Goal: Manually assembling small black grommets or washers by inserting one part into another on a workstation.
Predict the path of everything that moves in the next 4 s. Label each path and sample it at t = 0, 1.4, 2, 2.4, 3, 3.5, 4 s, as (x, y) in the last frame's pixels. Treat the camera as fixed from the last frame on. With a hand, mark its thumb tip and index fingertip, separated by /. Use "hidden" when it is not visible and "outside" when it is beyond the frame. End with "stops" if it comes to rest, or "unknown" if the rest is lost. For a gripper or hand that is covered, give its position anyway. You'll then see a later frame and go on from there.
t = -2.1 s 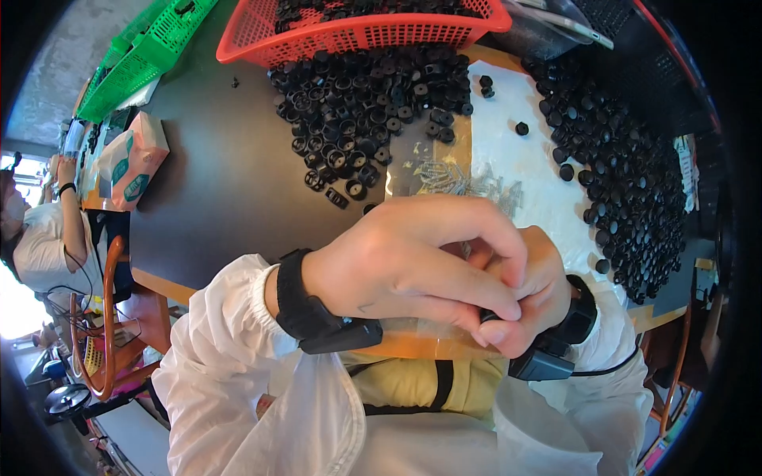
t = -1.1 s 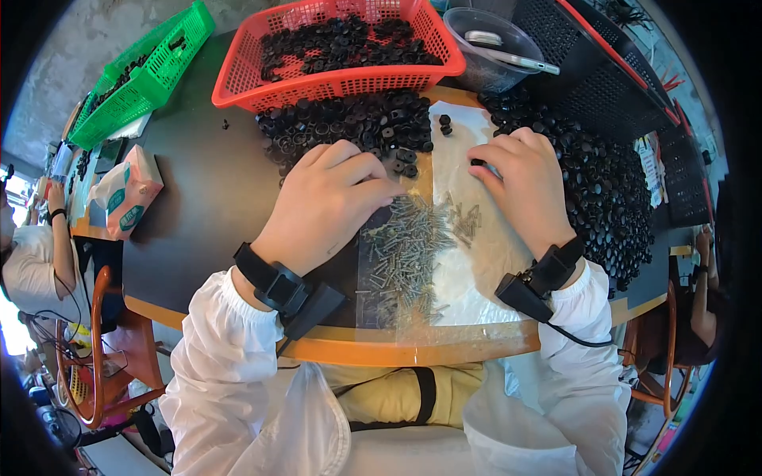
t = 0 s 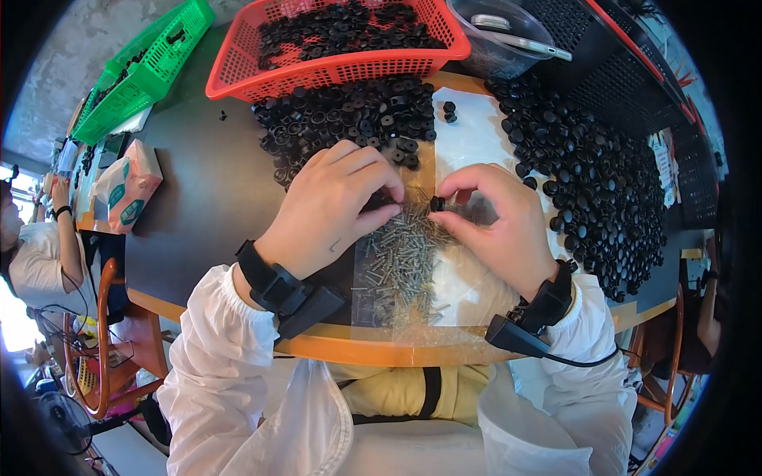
black round plastic cap: (437, 203) (448, 199) (457, 184) (436, 214) stops
black plastic ring housing: hidden hidden (358, 228) (416, 221) (415, 225) (423, 218) (423, 217)
small metal spring: (404, 206) hidden (445, 186) (427, 217) hidden hidden hidden
left hand: (388, 209)/(392, 193) (393, 221)/(393, 162) (341, 246)/(351, 214) (413, 247)/(412, 211) (413, 260)/(411, 210) (414, 243)/(416, 198) (411, 240)/(411, 201)
right hand: (439, 219)/(444, 193) (444, 217)/(444, 191) (450, 197)/(452, 172) (433, 230)/(433, 203) (434, 238)/(440, 208) stops

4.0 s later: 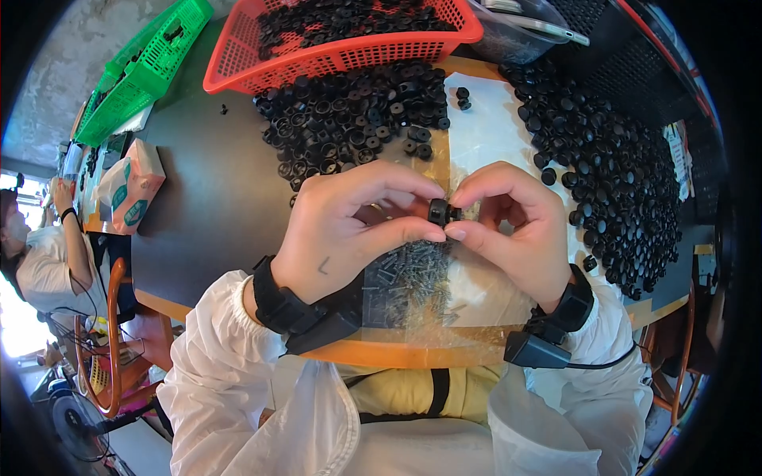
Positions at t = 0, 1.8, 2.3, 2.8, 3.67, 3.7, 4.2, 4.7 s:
black round plastic cap: (454, 214) (461, 276) (470, 314) (468, 319) (472, 324) (472, 323) (464, 318) hidden
black plastic ring housing: (438, 212) (445, 267) (463, 307) (462, 313) (466, 319) (466, 319) (461, 315) hidden
left hand: (426, 236)/(426, 195) (439, 293)/(453, 259) (447, 341)/(478, 301) (451, 343)/(485, 305) (452, 333)/(482, 311) (454, 332)/(482, 313) (450, 333)/(479, 298) (378, 175)/(390, 164)
right hand: (449, 234)/(455, 204) (467, 282)/(443, 202) (456, 337)/(453, 318) (451, 339)/(450, 327) (451, 348)/(460, 334) (450, 347)/(458, 334) (449, 337)/(450, 321) (497, 132)/(483, 96)

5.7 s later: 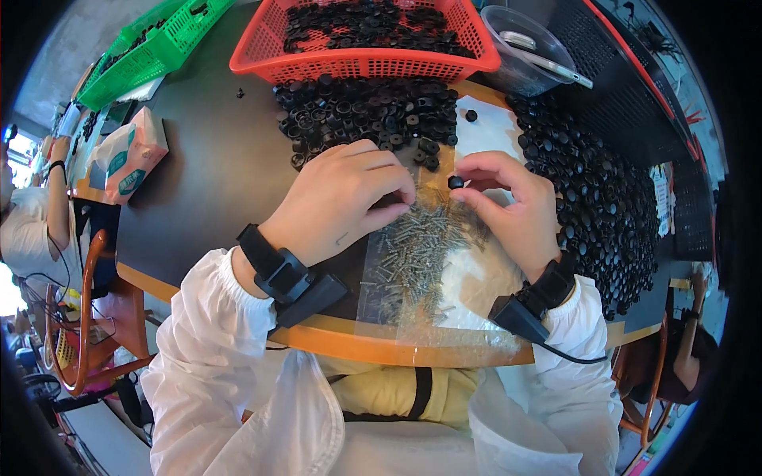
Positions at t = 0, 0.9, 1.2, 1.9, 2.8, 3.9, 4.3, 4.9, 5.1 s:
black round plastic cap: (456, 182) (443, 202) (449, 201) hidden (467, 195) (452, 202) stops
small metal spring: hidden (427, 201) (424, 196) (423, 206) (456, 192) hidden hidden hidden hidden
left hand: (398, 208)/(402, 196) (411, 202)/(420, 177) (403, 197)/(405, 168) (407, 206)/(417, 175) (416, 201)/(445, 176) (412, 215)/(434, 195) (408, 210)/(433, 194) (412, 213)/(436, 198) (413, 217)/(438, 199)
right hand: (456, 194)/(455, 168) (440, 217)/(445, 194) (440, 215)/(445, 193) (437, 223)/(434, 209) (459, 217)/(455, 185) (447, 228)/(450, 194) (443, 230)/(445, 197) stops

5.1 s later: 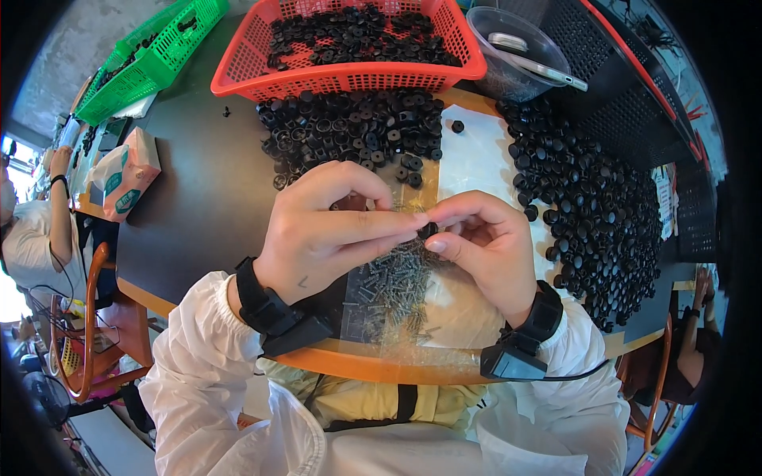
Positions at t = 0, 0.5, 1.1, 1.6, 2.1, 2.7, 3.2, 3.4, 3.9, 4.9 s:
black round plastic cap: (427, 230) (433, 220) (413, 239) (409, 243) (416, 248) (418, 244) (418, 274) (422, 280) (426, 280) (439, 309)
small metal spring: hidden (421, 219) (402, 237) hidden hidden hidden hidden hidden hidden hidden
black plastic ring housing: hidden hidden (390, 233) (394, 244) (402, 245) (404, 241) (411, 267) (414, 272) (421, 274) (437, 301)
left hand: (394, 237)/(416, 219) (346, 228)/(346, 196) (393, 266)/(380, 214) (395, 282)/(384, 224) (407, 281)/(393, 227) (407, 280)/(396, 226) (404, 301)/(411, 251) (410, 318)/(419, 257) (414, 308)/(429, 262) (419, 319)/(449, 287)
right hand: (426, 245)/(424, 216) (428, 238)/(429, 209) (414, 254)/(413, 227) (413, 256)/(409, 229) (414, 261)/(419, 237) (411, 266)/(416, 225) (405, 291)/(404, 214) (407, 298)/(418, 224) (409, 302)/(438, 241) (410, 333)/(425, 308)

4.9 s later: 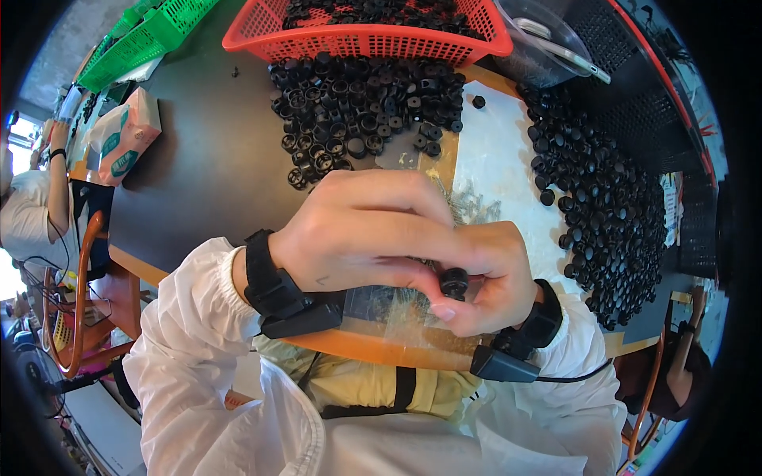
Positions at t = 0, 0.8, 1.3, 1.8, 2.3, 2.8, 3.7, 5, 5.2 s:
black round plastic cap: (454, 287) (454, 319) (460, 314) (459, 319) (456, 313) (458, 308) (464, 243) hidden hidden
black plastic ring housing: (452, 278) (450, 315) (454, 310) (451, 316) (448, 304) (452, 305) (458, 244) hidden hidden
left hand: (433, 297)/(469, 262) (434, 314)/(462, 300) (438, 313)/(461, 293) (437, 314)/(456, 300) (430, 305)/(456, 289) (432, 301)/(453, 284) (432, 266)/(457, 243) (396, 212)/(407, 197) (395, 205)/(403, 190)
right hand: (420, 313)/(436, 286) (429, 338)/(444, 318) (435, 332)/(445, 312) (438, 344)/(451, 318) (440, 341)/(438, 307) (432, 331)/(439, 304) (437, 259)/(451, 229) (474, 164)/(471, 139) (472, 169)/(473, 140)

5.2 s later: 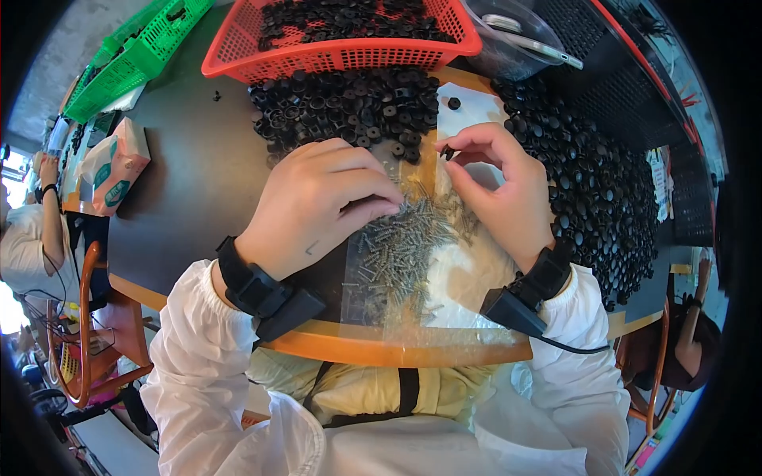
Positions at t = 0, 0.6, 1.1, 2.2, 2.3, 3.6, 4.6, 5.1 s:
black round plastic cap: (448, 152) (433, 187) (430, 193) (426, 185) (424, 187) (409, 209) (413, 210) (416, 216)
small metal spring: (402, 206) (420, 189) hidden (412, 185) (411, 185) hidden hidden hidden
left hand: (383, 213)/(388, 198) (394, 200)/(405, 182) (395, 208)/(407, 192) (333, 203)/(328, 164) (330, 203)/(325, 164) (402, 252)/(383, 193) (406, 243)/(398, 191) (387, 221)/(407, 199)
right hand: (454, 170)/(452, 142) (436, 207)/(428, 172) (434, 210)/(427, 178) (430, 201)/(427, 176) (428, 203)/(426, 177) (414, 227)/(411, 195) (414, 228)/(422, 202) (411, 232)/(421, 208)

